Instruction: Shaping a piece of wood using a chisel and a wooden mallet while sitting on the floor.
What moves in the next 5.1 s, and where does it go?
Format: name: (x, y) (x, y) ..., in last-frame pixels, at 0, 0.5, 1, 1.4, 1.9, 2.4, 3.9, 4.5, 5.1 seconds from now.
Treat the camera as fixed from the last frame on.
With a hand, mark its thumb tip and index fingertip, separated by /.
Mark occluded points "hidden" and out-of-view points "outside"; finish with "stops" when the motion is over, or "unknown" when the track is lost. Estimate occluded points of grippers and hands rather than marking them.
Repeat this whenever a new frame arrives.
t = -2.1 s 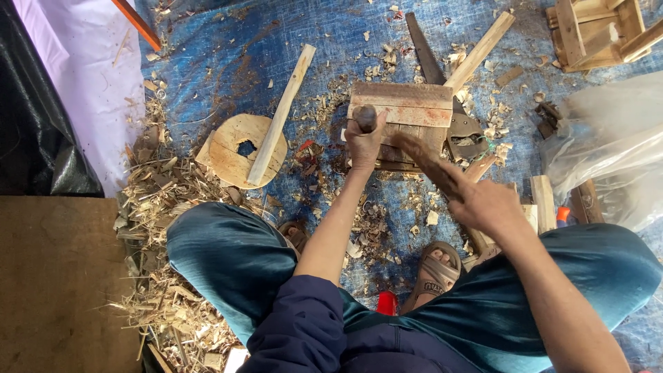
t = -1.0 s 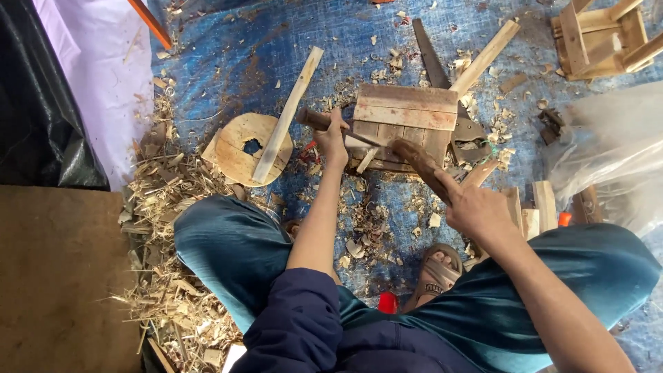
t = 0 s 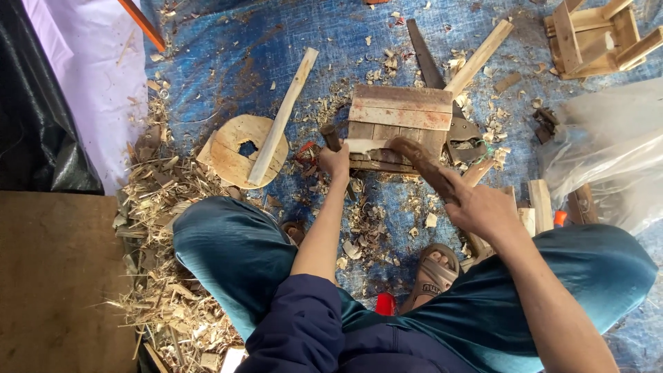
chisel with dark wooden handle: (333, 141) (336, 121) (336, 117) (339, 117) (344, 120) (343, 118) (354, 109) (352, 113) (346, 123)
wooden club mallet: (426, 167) (438, 167) (432, 164) (432, 167) (430, 167) (430, 167) (410, 77) (427, 78) (436, 177)
small flat pale wood piece: (367, 145) (377, 137) (383, 147) stops
left hand: (342, 146)/(341, 146) (349, 118)/(349, 125) (353, 98)/(347, 105) (359, 100)/(354, 104) (365, 104)/(358, 106) (364, 101)/(358, 102) (371, 99)/(368, 102) (368, 107)/(365, 116) (359, 108)/(359, 118)
right hand: (454, 203)/(446, 172) (460, 203)/(458, 172) (457, 201)/(454, 167) (453, 201)/(450, 169) (453, 203)/(449, 170) (454, 203)/(450, 170) (433, 163)/(435, 100) (447, 168)/(457, 96) (474, 211)/(445, 171)

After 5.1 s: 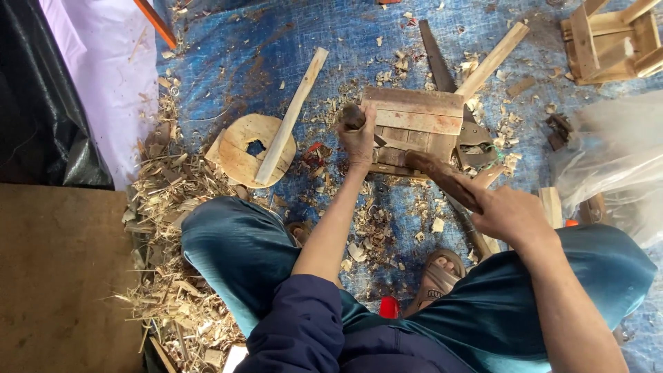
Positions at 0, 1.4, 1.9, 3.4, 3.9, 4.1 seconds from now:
chisel with dark wooden handle: (357, 121) (367, 118) (381, 113) (386, 118) (384, 117) (376, 115)
wooden club mallet: (448, 179) (446, 172) (439, 99) (404, 110) (403, 112) (435, 129)
left hand: (371, 107)/(371, 117) (383, 111)/(382, 118) (399, 110)/(396, 116) (401, 112)/(399, 110) (394, 114)/(398, 116) (394, 107)/(389, 113)
right hand: (485, 215)/(457, 173) (480, 208)/(457, 167) (457, 170)/(466, 114) (444, 177)/(436, 125) (440, 184)/(431, 131) (454, 191)/(456, 137)

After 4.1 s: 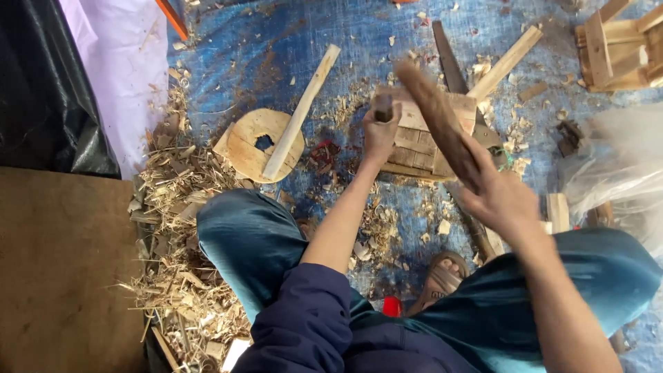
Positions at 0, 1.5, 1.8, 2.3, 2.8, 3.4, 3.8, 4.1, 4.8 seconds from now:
chisel with dark wooden handle: (383, 111) (364, 116) (367, 114) (373, 111) (376, 107) (383, 108) (381, 116) (367, 109) (370, 110)
wooden club mallet: (443, 125) (448, 167) (449, 166) (451, 167) (397, 99) (404, 84) (398, 102) (445, 142) (454, 165)
left hand: (402, 103)/(396, 109) (385, 104)/(377, 119) (386, 105)/(378, 119) (391, 104)/(386, 111) (391, 97)/(389, 102) (387, 104)/(390, 102) (388, 105)/(390, 116) (381, 100)/(379, 106) (387, 104)/(382, 108)
right hand: (461, 187)/(465, 134) (474, 208)/(465, 174) (475, 207)/(466, 174) (476, 203)/(465, 164) (442, 168)/(428, 116) (443, 163)/(436, 104) (436, 174)/(428, 118) (475, 193)/(461, 143) (490, 208)/(471, 164)

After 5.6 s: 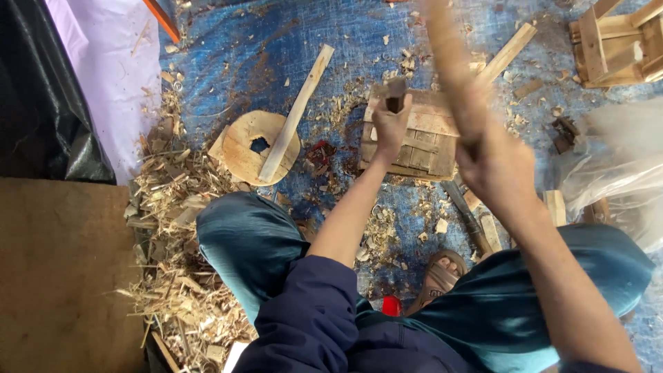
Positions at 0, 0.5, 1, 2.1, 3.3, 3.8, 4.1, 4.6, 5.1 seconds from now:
chisel with dark wooden handle: (395, 100) (400, 105) (395, 111) (357, 113) (362, 112) (360, 111) (359, 109) (347, 118) (343, 123)
wooden club mallet: (456, 78) (424, 99) (413, 102) (468, 173) stops
left hand: (409, 100)/(406, 102) (410, 104)/(410, 100) (413, 108)/(409, 104) (372, 102)/(367, 110) (375, 93)/(368, 97) (373, 93)/(366, 99) (377, 93)/(369, 101) (354, 96)/(339, 104) (344, 102)/(334, 112)
right hand: (464, 141)/(490, 92) (463, 156)/(463, 130) (455, 171)/(443, 116) (513, 211)/(482, 169) (508, 213)/(480, 169) (507, 211)/(479, 169) (509, 213)/(479, 168) (509, 213)/(479, 168) (503, 212)/(480, 170)

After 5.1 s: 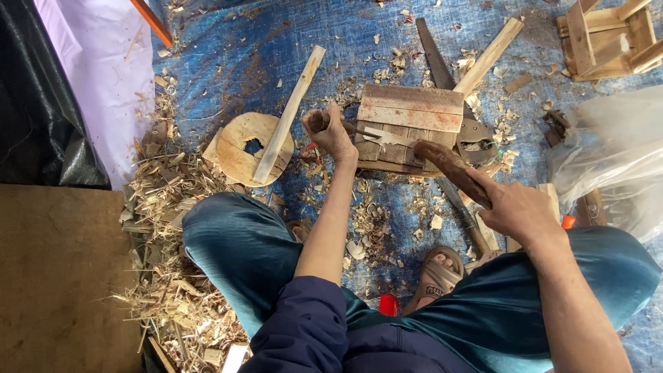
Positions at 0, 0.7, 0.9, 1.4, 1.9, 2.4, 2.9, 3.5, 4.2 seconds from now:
chisel with dark wooden handle: (331, 124) (335, 122) (335, 122) (350, 117) (364, 113) (365, 113) (365, 92) (345, 96) (358, 114)
wooden club mallet: (455, 171) (454, 170) (454, 170) (448, 157) (380, 108) (406, 103) (433, 166) (434, 165) (437, 148)
small flat pale wood piece: (390, 138) (390, 138) (390, 138) (390, 138) (390, 138) (390, 138) (390, 138) (382, 137) (403, 141)
left hand: (332, 103)/(322, 114) (340, 105)/(332, 113) (341, 105)/(332, 112) (366, 104)/(363, 108) (368, 95)/(377, 94) (368, 103)/(369, 112) (377, 87)/(375, 93) (364, 94)/(362, 98) (377, 98)/(373, 108)
right hand: (495, 209)/(471, 167) (497, 212)/(470, 167) (496, 210)/(471, 167) (482, 195)/(467, 148) (434, 163)/(410, 113) (442, 176)/(433, 121) (470, 209)/(447, 173) (479, 201)/(449, 164) (470, 196)/(460, 153)

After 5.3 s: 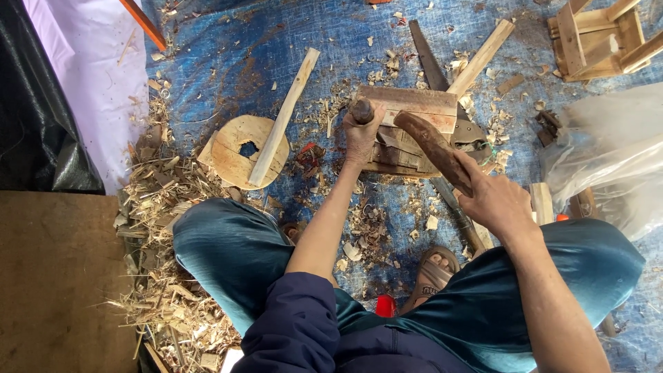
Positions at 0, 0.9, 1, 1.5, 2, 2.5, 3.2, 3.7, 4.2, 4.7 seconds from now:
chisel with dark wooden handle: (365, 114) (368, 114) (368, 115) (374, 114) (369, 107) (368, 111) (332, 110) (336, 115) (324, 117) (328, 119)
wooden club mallet: (435, 149) (435, 153) (435, 153) (432, 123) (413, 96) (423, 165) (424, 156) (419, 161) (419, 161) (425, 159)
small flat pale wood piece: (395, 140) (395, 140) (395, 140) (395, 140) (395, 140) (395, 140) (395, 140) (368, 134) stops
left hand: (388, 107)/(379, 117) (392, 106)/(381, 120) (392, 106)/(381, 120) (400, 108)/(386, 123) (390, 103)/(381, 117) (387, 100)/(379, 109) (351, 97)/(345, 107) (355, 99)/(351, 113) (339, 98)/(337, 112) (341, 97)/(338, 108)
right hand: (466, 194)/(460, 151) (470, 196)/(459, 153) (469, 197)/(459, 153) (464, 182)/(458, 126) (441, 171)/(439, 122) (458, 207)/(441, 169) (455, 200)/(445, 163) (451, 198)/(438, 162) (450, 200)/(435, 164) (453, 201)/(444, 163)

